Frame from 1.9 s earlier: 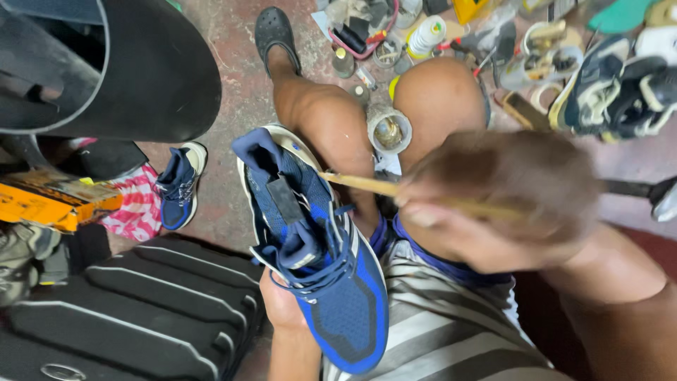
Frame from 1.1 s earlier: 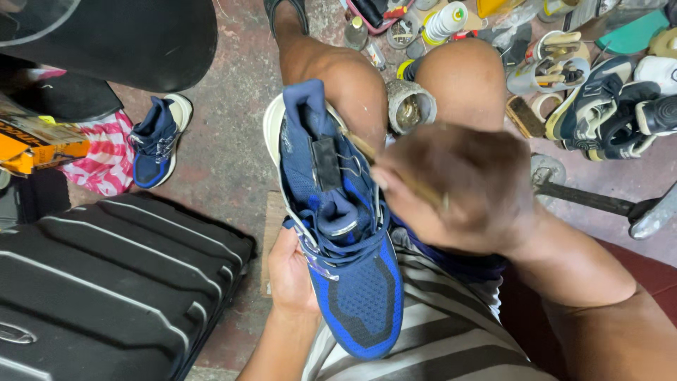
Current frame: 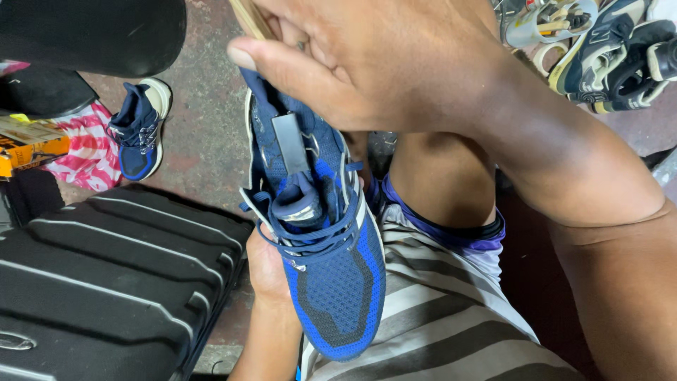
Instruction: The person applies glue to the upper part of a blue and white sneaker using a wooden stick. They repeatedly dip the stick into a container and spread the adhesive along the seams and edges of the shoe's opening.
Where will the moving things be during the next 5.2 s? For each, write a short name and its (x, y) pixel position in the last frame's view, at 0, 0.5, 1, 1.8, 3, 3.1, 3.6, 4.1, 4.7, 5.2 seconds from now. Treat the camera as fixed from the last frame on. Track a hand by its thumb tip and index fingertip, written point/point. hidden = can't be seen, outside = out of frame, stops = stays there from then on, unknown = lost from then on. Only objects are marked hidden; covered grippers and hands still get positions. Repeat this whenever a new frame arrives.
blue and white sneaker: (312, 217) (307, 221) (320, 211) (328, 213) (322, 214) (321, 216) (313, 218) (187, 206) (206, 145) (208, 135)
wooden glue stick: (254, 23) (242, 51) (265, 38) (288, 2) (293, 39) (287, 37) (275, 92) outside (544, 5) (534, 7)
left hand: (278, 203)/(318, 182) (266, 198)/(323, 169) (274, 201)/(321, 179) (282, 199)/(326, 182) (286, 197)/(318, 177) (286, 198)/(319, 179) (286, 192)/(320, 177) (191, 194)/(212, 168) (205, 136)/(222, 125) (214, 118)/(224, 102)
right hand: (240, 60)/(266, 30) (251, 89)/(265, 53) (266, 74)/(271, 41) (276, 50)/(310, 29) (274, 75)/(312, 74) (272, 72)/(313, 73) (260, 109)/(276, 88) outside outside/(557, 16) outside/(554, 14)

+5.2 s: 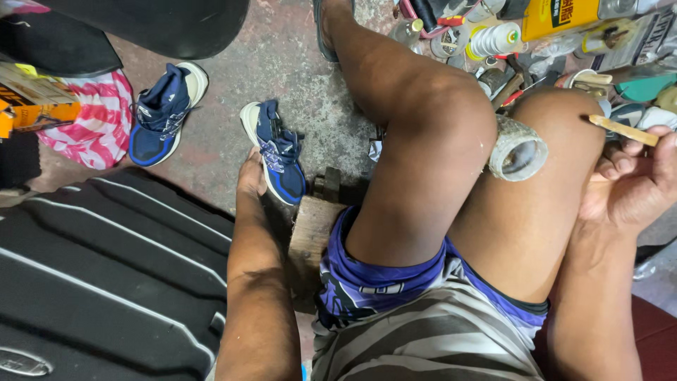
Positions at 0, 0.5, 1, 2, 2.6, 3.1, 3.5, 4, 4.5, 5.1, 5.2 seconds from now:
blue and white sneaker: (275, 153) (272, 153) (285, 164) stops
blue and white sneaker: (166, 114) (166, 114) (170, 92) (189, 149) outside outside outside outside outside (602, 336) (588, 320)
wooden glue stick: (633, 133) (638, 130) (623, 128) outside (617, 163) (622, 171) (607, 171) (605, 175) (592, 172) outside (673, 223)
left hand: (264, 122)/(277, 105) (254, 134)/(262, 121) (188, 111)/(165, 91) (192, 139)/(159, 158) outside outside/(540, 217) (544, 332)/(527, 204) (565, 342)/(504, 338) (553, 327)/(499, 335) (504, 268)/(457, 284) (498, 259)/(453, 269)
right hand: (674, 141)/(652, 150) (672, 147)/(650, 157) (649, 143)/(636, 162) outside outside/(634, 150) outside/(615, 152) (669, 185)/(599, 158) (666, 189)/(594, 165) (654, 185)/(590, 157) outside (676, 229)/outside

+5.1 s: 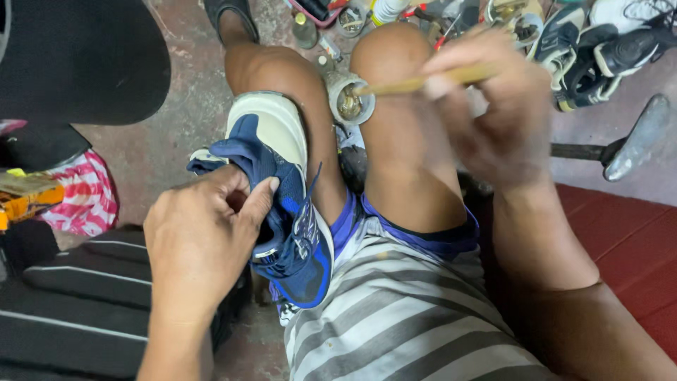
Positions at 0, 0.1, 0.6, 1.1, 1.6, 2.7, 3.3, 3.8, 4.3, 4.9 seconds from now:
blue and white sneaker: (280, 199) (281, 196) (285, 199) (281, 189) (280, 187) (293, 171) (291, 165) (290, 164) (290, 164) (301, 162)
wooden glue stick: (425, 81) (392, 100) (381, 91) (425, 90) (502, 93) (321, 145) (308, 134) (307, 132) (315, 154) (521, 114)
left hand: (273, 184)/(244, 208) (276, 180)/(247, 199) (276, 186)/(249, 203) (278, 166)/(252, 191) (281, 150)/(257, 165) (288, 120)/(264, 138) (286, 118)/(263, 138) (286, 119)/(262, 144) (284, 116)/(258, 150) (281, 126)/(263, 160)
right hand: (439, 78)/(439, 70) (397, 104)/(399, 93) (376, 97)/(376, 89) (467, 62)/(450, 60) (618, 76)/(559, 93) (325, 153)/(322, 152) (330, 159)/(311, 154) (324, 153)/(310, 150) (331, 170)/(313, 174) (582, 139)/(553, 111)

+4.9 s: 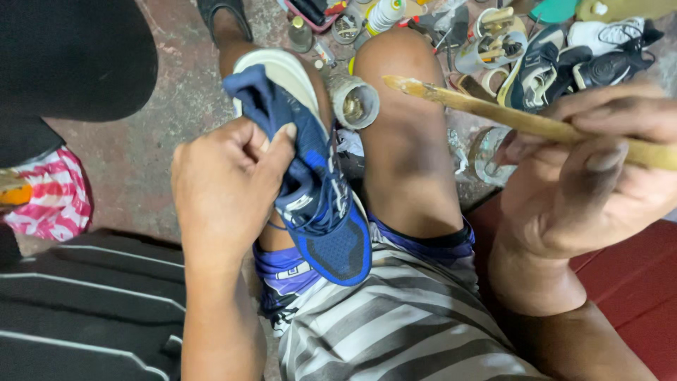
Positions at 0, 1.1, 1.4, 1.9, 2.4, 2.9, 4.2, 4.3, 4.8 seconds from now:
blue and white sneaker: (307, 169) (307, 165) (309, 174) (305, 175) (303, 173) (303, 175) (307, 177) (308, 176) (313, 185)
wooden glue stick: (534, 124) (434, 100) (396, 158) (331, 151) (336, 158) (388, 136) hidden hidden hidden
left hand: (288, 132)/(267, 166) (289, 134)/(267, 166) (294, 134)/(273, 168) (290, 131)/(268, 166) (290, 133)/(267, 167) (291, 134)/(266, 168) (296, 131)/(271, 166) (296, 132)/(271, 167) (302, 134)/(272, 163)
right hand: (597, 148)/(564, 122) (487, 80)/(468, 72) (419, 165)/(424, 160) (349, 174)/(343, 169) (353, 177)/(341, 173) (394, 139)/(397, 128) (279, 46)/(306, 65) (273, 46)/(300, 66) (284, 103)/(265, 76)

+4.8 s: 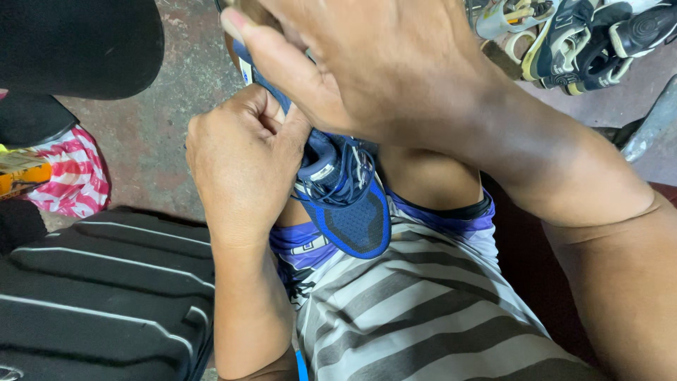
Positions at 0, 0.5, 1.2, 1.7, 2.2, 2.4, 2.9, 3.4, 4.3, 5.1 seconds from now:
blue and white sneaker: (325, 153) (317, 136) (313, 139) (308, 141) (290, 139) (222, 140) (258, 146) (285, 130) (293, 128) (292, 129)
wooden glue stick: hidden (373, 53) (326, 98) (328, 102) (529, 64) (424, 71) (400, 54) (459, 84) (320, 93) (514, 35)
left hand: (312, 97)/(282, 130) (302, 93)/(278, 132) (302, 96)/(276, 132) (306, 93)/(279, 123) (275, 111)/(256, 148) (215, 141)/(201, 180) (251, 107)/(226, 129) (291, 88)/(258, 105) (290, 79)/(265, 90) (287, 90)/(254, 103)
right hand: (293, 53)/(272, 21) (381, 73)/(381, 68) (331, 125)/(336, 116) (343, 127)/(335, 130) (569, 82)/(561, 48) (429, 67)/(438, 69) (407, 40)/(403, 38) (466, 91)/(477, 66) (325, 95)/(333, 88) (538, 34)/(533, 15)

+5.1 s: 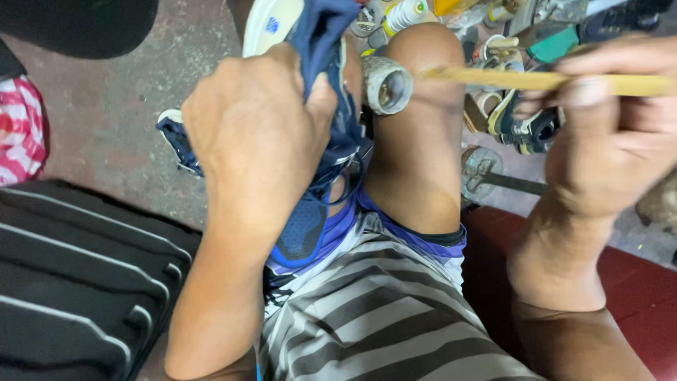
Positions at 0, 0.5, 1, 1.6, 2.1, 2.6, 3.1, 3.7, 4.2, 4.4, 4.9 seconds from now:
blue and white sneaker: (320, 122) (322, 119) (317, 126) (326, 127) (339, 136) (340, 138) (339, 136) (320, 128) (323, 129) stops
wooden glue stick: (550, 81) (405, 81) (498, 75) (400, 112) (382, 101) (382, 106) (374, 90) (459, 91) (410, 87) (438, 78) (470, 122)
left hand: (327, 81)/(289, 86) (329, 82)/(291, 89) (323, 79)/(288, 86) (326, 72)/(300, 88) (330, 74)/(304, 90) (329, 77)/(306, 88) (323, 79)/(304, 87) (324, 85)/(288, 96) (333, 89)/(293, 101) (334, 89)/(292, 99) (336, 81)/(298, 94)
right hand: (575, 84)/(566, 69) (406, 76)/(409, 75) (549, 76)/(536, 75) (416, 126)/(412, 123) (410, 116)/(393, 116) (407, 125)/(396, 122) (396, 114)/(391, 113) (467, 93)/(473, 95) (418, 81)/(415, 81) (468, 65)/(458, 67) (498, 132)/(501, 116)

